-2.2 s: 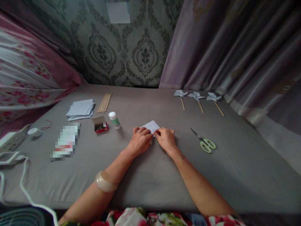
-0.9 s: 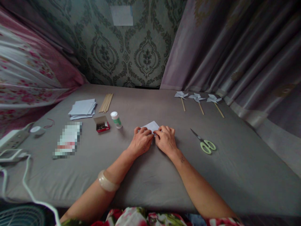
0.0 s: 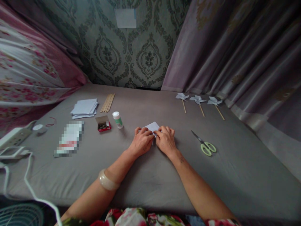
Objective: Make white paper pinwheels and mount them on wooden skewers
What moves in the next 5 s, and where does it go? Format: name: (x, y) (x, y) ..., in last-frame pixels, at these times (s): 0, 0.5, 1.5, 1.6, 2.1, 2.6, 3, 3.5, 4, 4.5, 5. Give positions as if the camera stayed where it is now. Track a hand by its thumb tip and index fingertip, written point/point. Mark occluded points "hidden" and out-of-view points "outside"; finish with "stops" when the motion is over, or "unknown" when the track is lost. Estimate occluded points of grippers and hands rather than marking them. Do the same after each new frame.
left hand: (153, 139)/(155, 139) (149, 134)/(151, 134) (158, 139)/(161, 136) (159, 138)/(163, 137) (154, 137)/(157, 137) (151, 135)/(155, 136) (151, 139)/(157, 136) (150, 140)/(154, 139) stops
right hand: (157, 135)/(153, 134) (157, 135)/(153, 133) (171, 133)/(166, 125) (170, 134)/(165, 126) (169, 135)/(165, 129) (164, 135)/(159, 133) (160, 137)/(158, 137) (157, 139)/(156, 142) (156, 141)/(155, 142) (157, 138)/(156, 139) (158, 137)/(158, 139)

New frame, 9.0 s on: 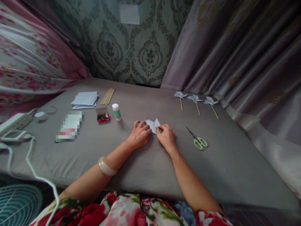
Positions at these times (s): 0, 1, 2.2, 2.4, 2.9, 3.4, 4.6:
left hand: (148, 134)/(151, 133) (147, 134)/(152, 133) (147, 129)/(145, 129) (147, 130)/(145, 129) (144, 123)/(146, 124) (140, 120)/(143, 119) (146, 132)/(146, 135)
right hand: (158, 128)/(157, 130) (155, 130)/(151, 129) (157, 125)/(151, 129) (159, 125)/(151, 127) (166, 126)/(161, 120) (157, 131)/(152, 126) (150, 136)/(151, 136)

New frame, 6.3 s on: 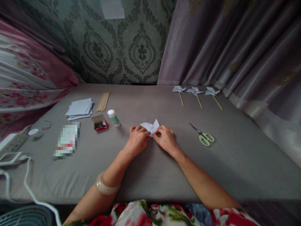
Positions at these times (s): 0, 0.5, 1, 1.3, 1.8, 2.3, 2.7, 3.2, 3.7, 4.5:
left hand: (149, 137)/(151, 135) (149, 137)/(151, 137) (150, 136)/(152, 138) (149, 136)/(152, 138) (149, 136)/(151, 137) (149, 137)/(151, 137) (149, 137)/(151, 137) (146, 130)/(147, 133) (141, 127)/(143, 129) (139, 125)/(140, 125)
right hand: (154, 134)/(155, 136) (154, 134)/(155, 137) (154, 134)/(155, 136) (154, 134)/(155, 136) (157, 132)/(154, 132) (157, 133)/(152, 131) (155, 134)/(150, 133) (155, 133)/(150, 135) (154, 131)/(151, 135) (160, 129)/(154, 128)

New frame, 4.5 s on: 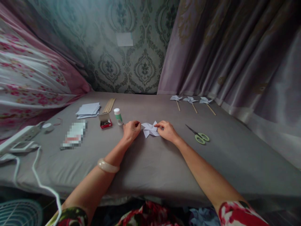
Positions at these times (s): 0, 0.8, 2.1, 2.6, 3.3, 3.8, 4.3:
left hand: (140, 123)/(141, 124) (148, 133)/(148, 136) (149, 133)/(151, 134) stops
right hand: (159, 128)/(154, 127) (151, 133)/(152, 135) (152, 132)/(152, 133) stops

